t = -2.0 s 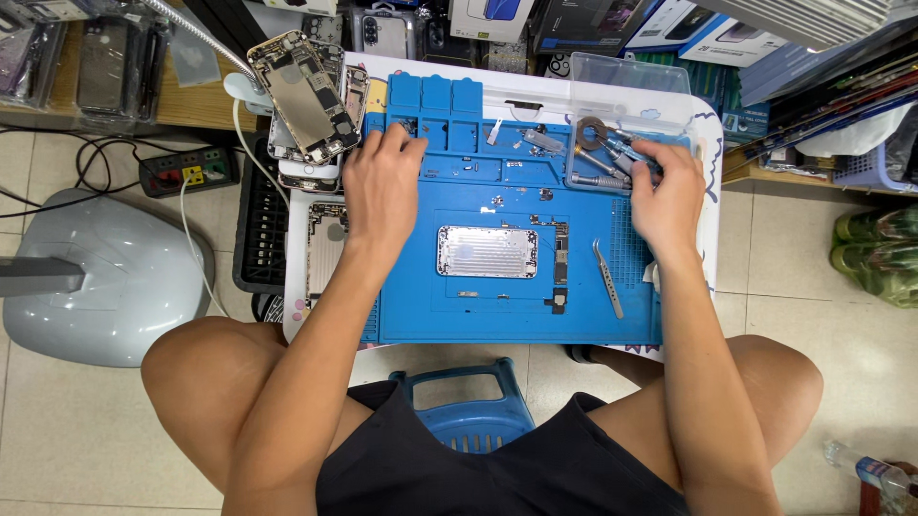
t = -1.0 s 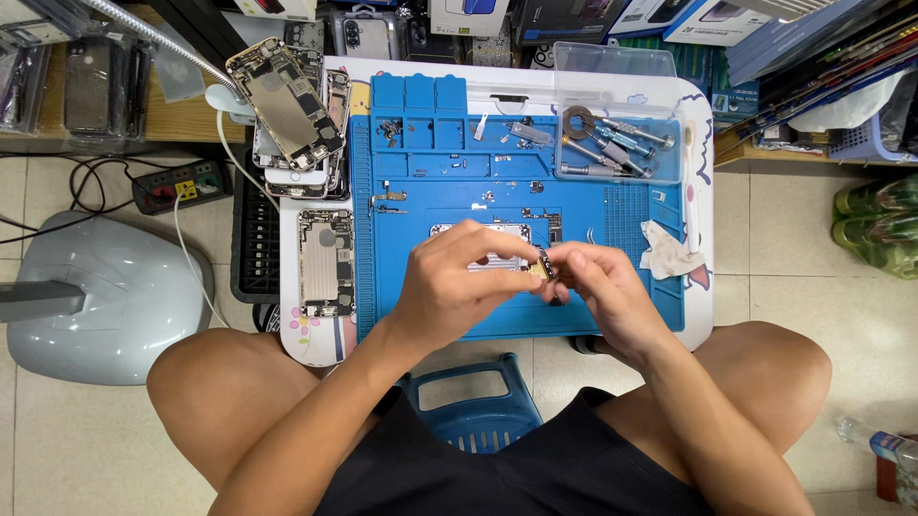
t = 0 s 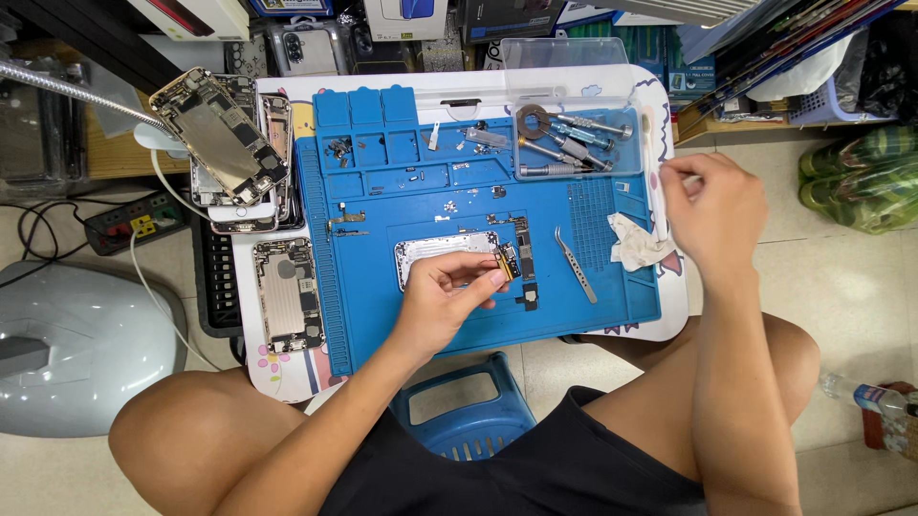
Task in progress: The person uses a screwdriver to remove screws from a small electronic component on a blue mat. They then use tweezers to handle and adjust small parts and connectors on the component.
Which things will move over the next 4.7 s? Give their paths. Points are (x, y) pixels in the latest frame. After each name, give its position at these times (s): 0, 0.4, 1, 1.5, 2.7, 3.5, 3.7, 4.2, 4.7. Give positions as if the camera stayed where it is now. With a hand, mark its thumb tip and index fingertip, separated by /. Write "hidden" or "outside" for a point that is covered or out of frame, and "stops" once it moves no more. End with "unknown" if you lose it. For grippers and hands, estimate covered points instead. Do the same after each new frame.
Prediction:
small black and gold flex cable assembly: (506, 262) (503, 256) (480, 239) (416, 192) (496, 249) (483, 247) (487, 254) stops
left hand: (502, 279)/(504, 264) (502, 271)/(501, 259) (475, 247)/(472, 239) (407, 205)/(409, 189) (503, 271)/(493, 240) (480, 250)/(481, 247) (480, 254)/(481, 258) (487, 260)/(489, 254) (483, 259)/(488, 252)
right hand: (670, 173)/(663, 172) (613, 234)/(630, 225) (503, 159)/(495, 154) (428, 140)/(432, 126) (510, 250)/(507, 246) (500, 254)/(498, 254) (503, 254)/(500, 256) (505, 265)/(506, 261) (504, 266)/(504, 260)

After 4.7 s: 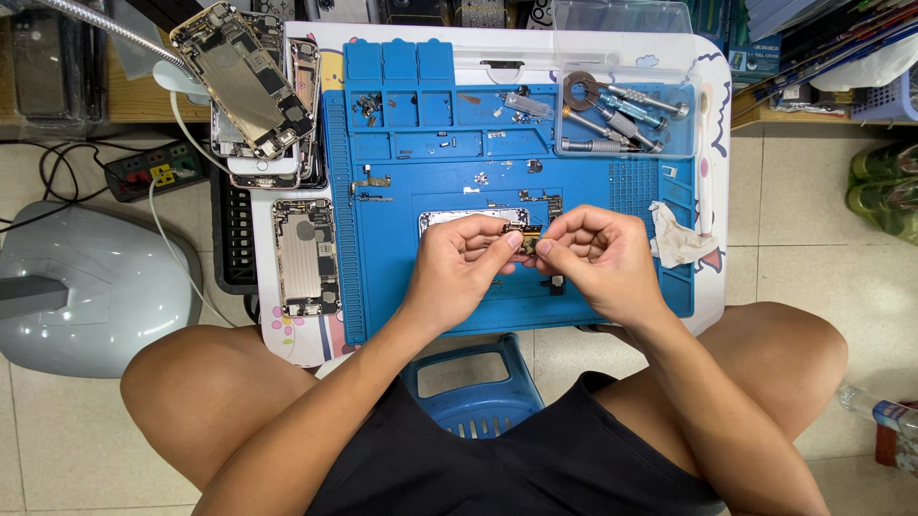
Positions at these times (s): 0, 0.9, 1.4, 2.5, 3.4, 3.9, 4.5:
left hand: (517, 238)/(523, 230) (514, 234)/(517, 230) (508, 232)/(490, 222) (519, 237)/(515, 207) (521, 243)/(521, 218) stops

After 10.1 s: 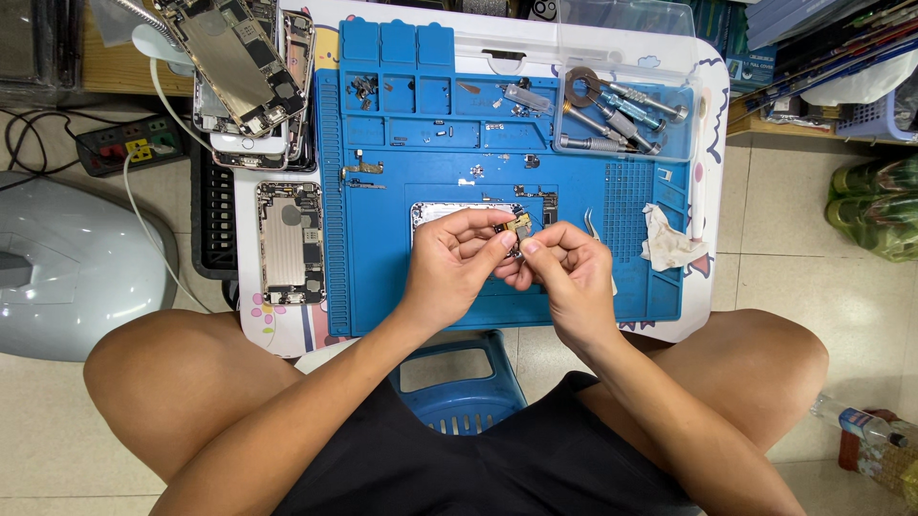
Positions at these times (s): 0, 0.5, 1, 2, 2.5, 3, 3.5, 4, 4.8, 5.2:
small black and gold flex cable assembly: (516, 229) (516, 233) (516, 232) (518, 233) (516, 229) (514, 215) (512, 214) (531, 226) (543, 214) (541, 215)
left hand: (510, 237)/(513, 216) (510, 239)/(515, 216) (510, 241)/(514, 216) (513, 243)/(518, 217) (509, 240)/(514, 211) (501, 223)/(511, 206) (501, 219)/(507, 208) (518, 241)/(524, 231) (339, 89)/(356, 89) (372, 100)/(348, 82)
right hand: (524, 241)/(519, 250) (523, 243)/(521, 254) (518, 243)/(516, 253) (520, 241)/(518, 253) (520, 239)/(518, 247) (521, 238)/(519, 244) (520, 240)/(521, 251) (542, 223)/(533, 229) (563, 209)/(559, 204) (560, 209)/(554, 205)

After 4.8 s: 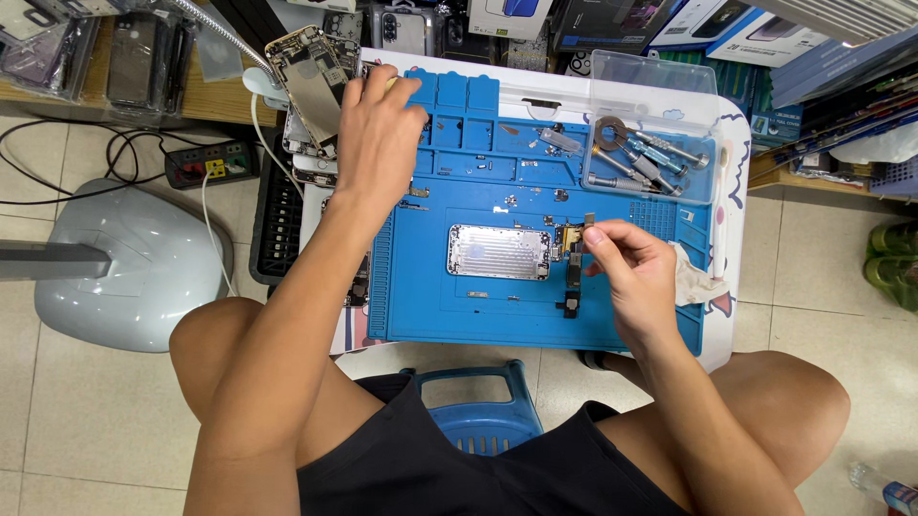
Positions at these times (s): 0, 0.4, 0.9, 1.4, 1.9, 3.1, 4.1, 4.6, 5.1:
small black and gold flex cable assembly: (569, 238) (568, 239) (569, 240) (556, 246) (547, 245) (519, 256) (578, 231) (495, 263) (495, 265)
empty silver phone back housing: (498, 252) (498, 252) (498, 252) (498, 252) (498, 252) (498, 252) (486, 247) (405, 270) (405, 268)
left hand: (401, 123)/(414, 124) (427, 133)/(408, 118) (439, 128)/(417, 128) (553, 258)/(555, 254) (541, 259)/(543, 249) (498, 261)/(512, 252) (468, 277)/(477, 232) (410, 305)/(384, 266) (426, 281)/(406, 259)
right hand: (588, 234)/(585, 230) (585, 234)/(580, 231) (586, 235)/(580, 232) (572, 241)/(566, 238) (595, 254)/(594, 270) (548, 259)/(556, 260) (591, 227)/(597, 231) (496, 261)/(498, 261) (499, 261)/(505, 264)

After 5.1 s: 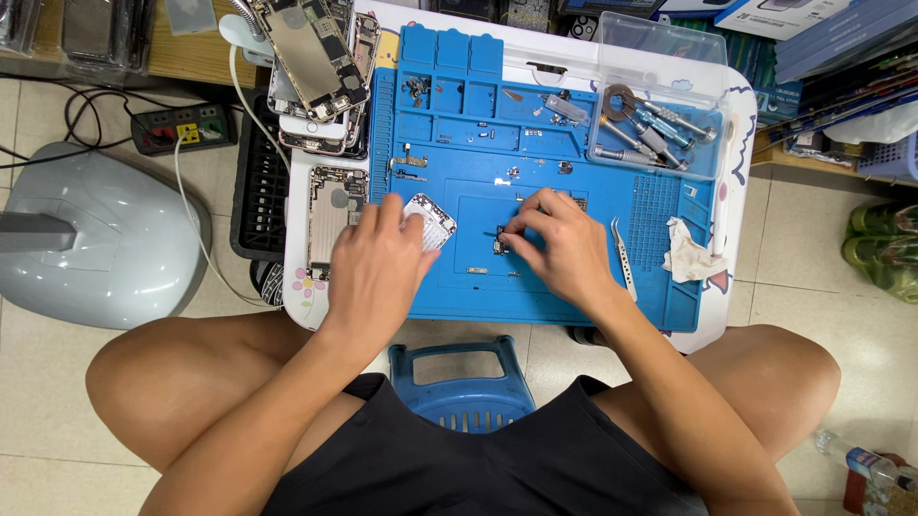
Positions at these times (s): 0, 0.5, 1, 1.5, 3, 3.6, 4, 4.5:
small flat metal blade: hidden (532, 223) (536, 209) (534, 215) (528, 236) (517, 233) stops
left hand: (430, 254)/(409, 231) (504, 233)/(499, 235) (503, 237)/(502, 232) (500, 238)/(507, 233) (501, 240)/(502, 224) stops
right hand: (506, 234)/(513, 237) (538, 229)/(542, 232) (543, 218)/(548, 223) (540, 226)/(543, 230) (533, 243)/(532, 231) (528, 241)/(520, 238) stops

